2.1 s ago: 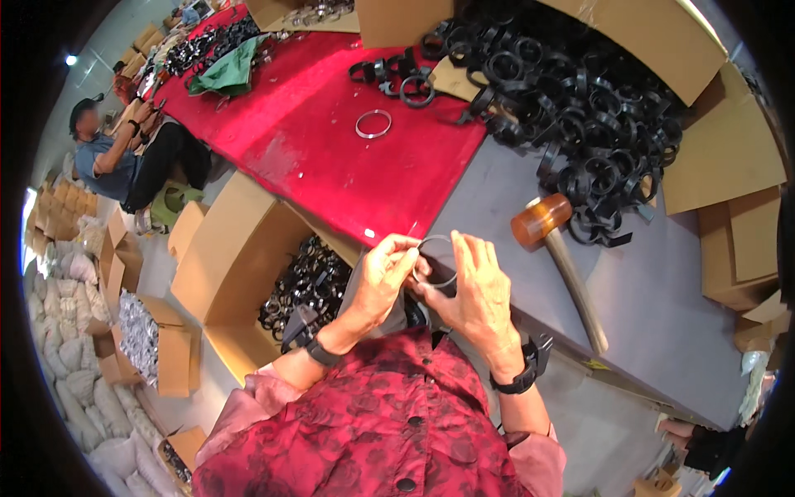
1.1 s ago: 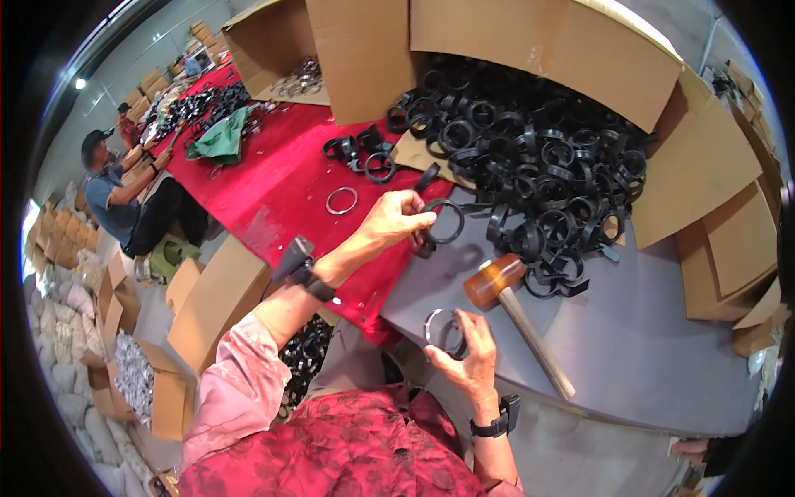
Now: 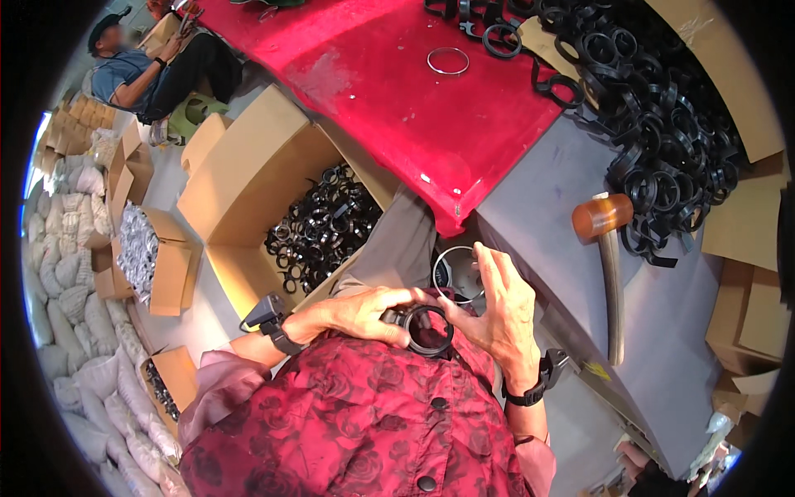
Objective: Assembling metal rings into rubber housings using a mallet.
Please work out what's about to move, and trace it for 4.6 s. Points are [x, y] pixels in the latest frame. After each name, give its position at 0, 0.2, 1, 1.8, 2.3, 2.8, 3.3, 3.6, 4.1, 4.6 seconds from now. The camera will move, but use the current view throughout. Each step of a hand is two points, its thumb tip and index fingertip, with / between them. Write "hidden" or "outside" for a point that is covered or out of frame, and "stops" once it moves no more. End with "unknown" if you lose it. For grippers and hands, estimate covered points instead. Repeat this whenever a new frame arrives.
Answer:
thin silver metal ring: [458, 275] [455, 273] [419, 270] [421, 270] [417, 273] [419, 264] [431, 239] [435, 238] [443, 210] [457, 184]
black rubber ring housing: [426, 329] [424, 327] [418, 270] [416, 271] [412, 274] [417, 267] [429, 240] [433, 239] [437, 210] [452, 185]
left hand: [412, 339]/[435, 303] [398, 338]/[427, 303] [405, 266]/[420, 245] [397, 269]/[418, 243] [383, 269]/[414, 245] [398, 263]/[410, 238] [406, 243]/[415, 217] [410, 241]/[415, 216] [419, 222]/[416, 201] [444, 210]/[423, 197]
right hand: [449, 301]/[477, 244] [448, 297]/[476, 240] [406, 300]/[442, 240] [406, 297]/[442, 239] [406, 300]/[437, 241] [413, 293]/[435, 232] [437, 268]/[467, 209] [454, 247]/[455, 216] [509, 247]/[540, 206] [586, 303]/[595, 287]

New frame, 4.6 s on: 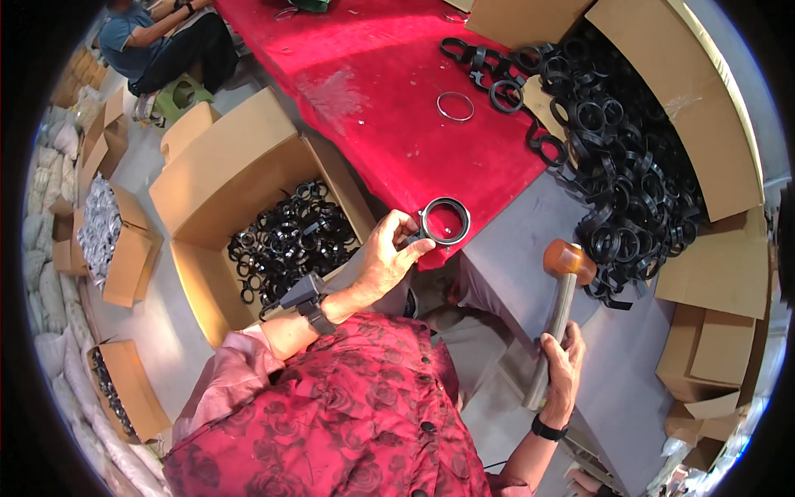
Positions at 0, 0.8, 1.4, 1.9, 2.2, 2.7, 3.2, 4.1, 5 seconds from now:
wooden-handled mallet with amber head: [564, 293] [518, 226] [582, 212] [529, 225] [513, 262] [620, 198] [495, 257] [540, 221] [568, 276]
thin silver metal ring: [445, 221] [446, 222] [451, 222] [450, 224] [449, 222] [448, 222] [449, 222] [426, 226] hidden
black rubber ring housing: [442, 222] [443, 224] [448, 226] [446, 227] [446, 225] [445, 225] [446, 225] [422, 228] hidden
thin silver metal ring: [455, 107] [455, 107] [455, 107] [455, 107] [455, 107] [455, 107] [455, 107] [455, 107] [466, 125]
left hand: [430, 244]/[410, 229] [428, 256]/[418, 223] [434, 258]/[413, 237] [433, 257]/[413, 238] [432, 256]/[412, 236] [430, 256]/[413, 235] [431, 254]/[415, 232] [393, 246]/[386, 230] [467, 149]/[457, 93]
right hand: [549, 337]/[557, 324] [502, 322]/[538, 268] [508, 303]/[556, 262] [503, 324]/[540, 278] [496, 344]/[536, 307] [523, 305]/[581, 272] [493, 343]/[534, 306] [502, 320]/[540, 275] [554, 344]/[580, 320]

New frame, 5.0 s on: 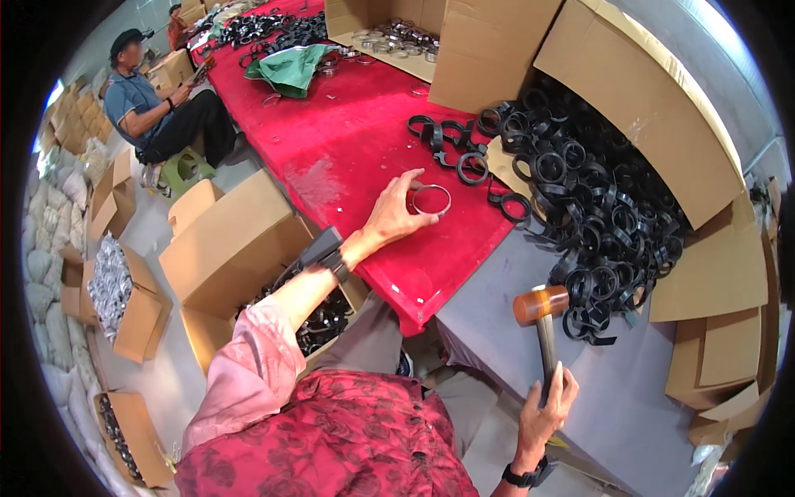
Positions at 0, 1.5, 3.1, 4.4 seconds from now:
thin silver metal ring: [431, 200] [460, 327] [490, 332] [409, 340]
black rubber ring housing: [513, 206] [513, 206] [464, 251] [409, 340]
left hand: [434, 222]/[421, 171] [445, 318]/[451, 291] [446, 271]/[461, 251] [384, 354]/[417, 313]
right hand: [539, 388]/[560, 362] [438, 350]/[484, 309] [462, 346]/[506, 313] [398, 361]/[429, 315]

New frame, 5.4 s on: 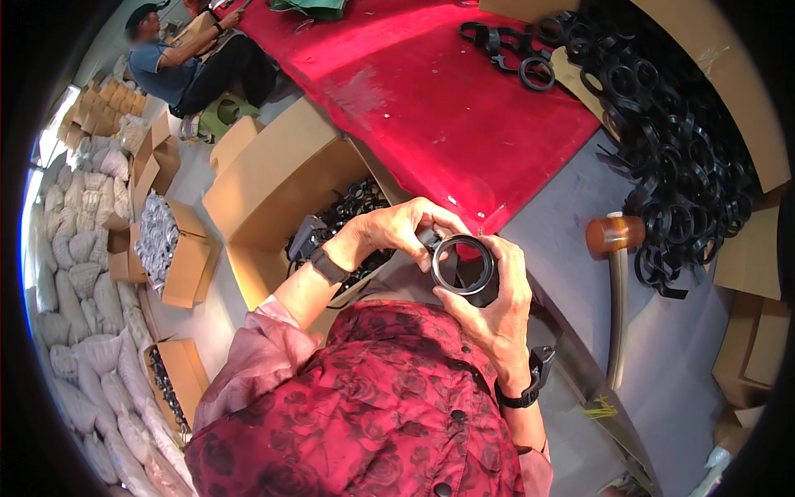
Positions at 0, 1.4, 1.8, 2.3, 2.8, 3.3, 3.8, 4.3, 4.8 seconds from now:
wooden-handled mallet with amber head: [619, 265] [619, 265] [619, 265] [619, 265] [617, 263] [601, 268] [543, 247] [684, 172] [498, 210]
thin silver metal ring: [462, 265] [467, 252] [471, 248] [469, 244] [475, 216] [479, 204] [487, 207] [485, 204] [478, 214]
black rubber ring housing: [462, 266] [463, 253] [466, 249] [464, 246] [465, 215] [464, 203] [469, 207] [465, 203] [455, 216]
left hand: [423, 275]/[468, 242] [443, 268]/[473, 225] [451, 260]/[477, 220] [455, 254]/[473, 217] [460, 234]/[449, 206] [470, 235]/[450, 201] [466, 237]/[453, 224] stops
right hand: [441, 289]/[484, 239] [462, 280]/[498, 230] [480, 266]/[490, 229] [481, 257]/[481, 227] [603, 294]/[634, 269] [571, 322]/[600, 285] [523, 337]/[561, 285] [579, 294]/[644, 246] [522, 303]/[548, 241]

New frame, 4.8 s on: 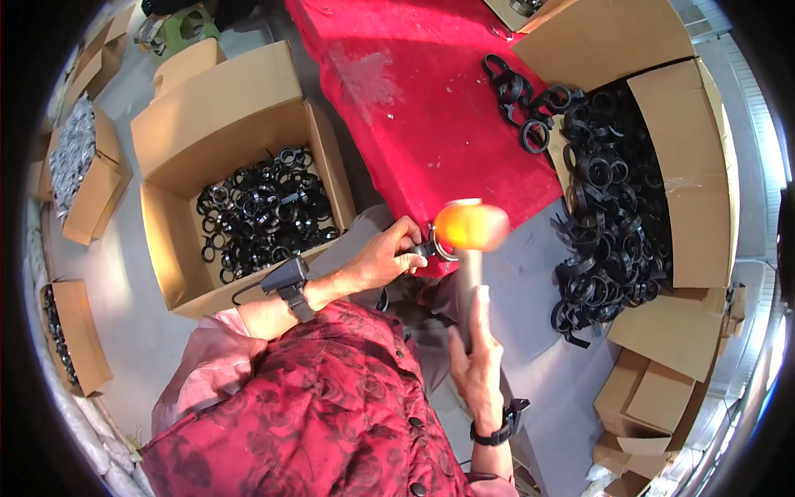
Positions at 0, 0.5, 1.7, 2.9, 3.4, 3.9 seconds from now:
wooden-handled mallet with amber head: [471, 248] [574, 300] [464, 278] [530, 298] [535, 311] [535, 311]
black rubber ring housing: [435, 245] [448, 238] [446, 230] hidden hidden hidden
black rubber ring housing: hidden hidden hidden [514, 167] [497, 243] [496, 225]
left hand: [426, 260]/[416, 242] [424, 259]/[413, 240] [423, 255]/[411, 243] [507, 167]/[505, 159] [479, 254]/[485, 243] [471, 248]/[486, 240]
right hand: [473, 332]/[515, 293] [488, 361]/[544, 344] [450, 355]/[493, 331] [516, 362]/[544, 349] [484, 266]/[519, 256] [489, 242]/[516, 236]

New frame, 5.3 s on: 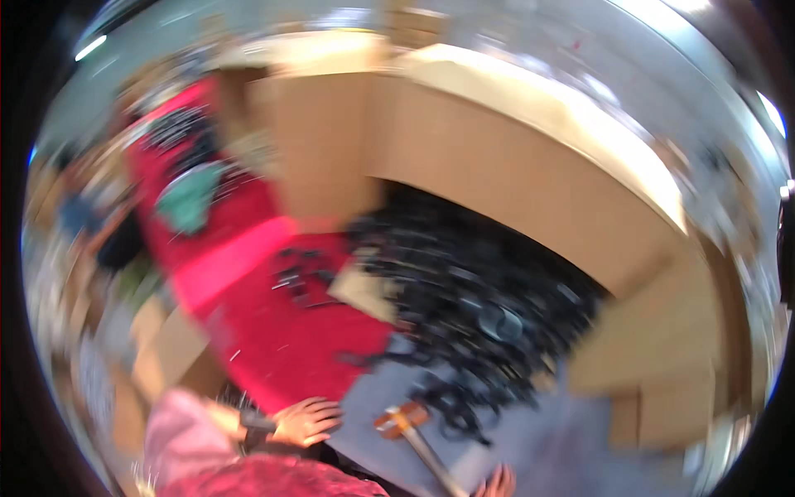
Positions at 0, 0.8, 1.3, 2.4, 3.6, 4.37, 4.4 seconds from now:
left hand: [338, 438]/[350, 420] [315, 405]/[326, 389] [312, 415]/[333, 389] [340, 427]/[350, 401] [323, 439]/[350, 405] [331, 447]/[351, 407] [334, 447]/[353, 406]
right hand: [484, 491]/[501, 479] [468, 479]/[487, 465] [467, 480]/[485, 465] [468, 483]/[482, 465] [477, 480]/[495, 459] stops

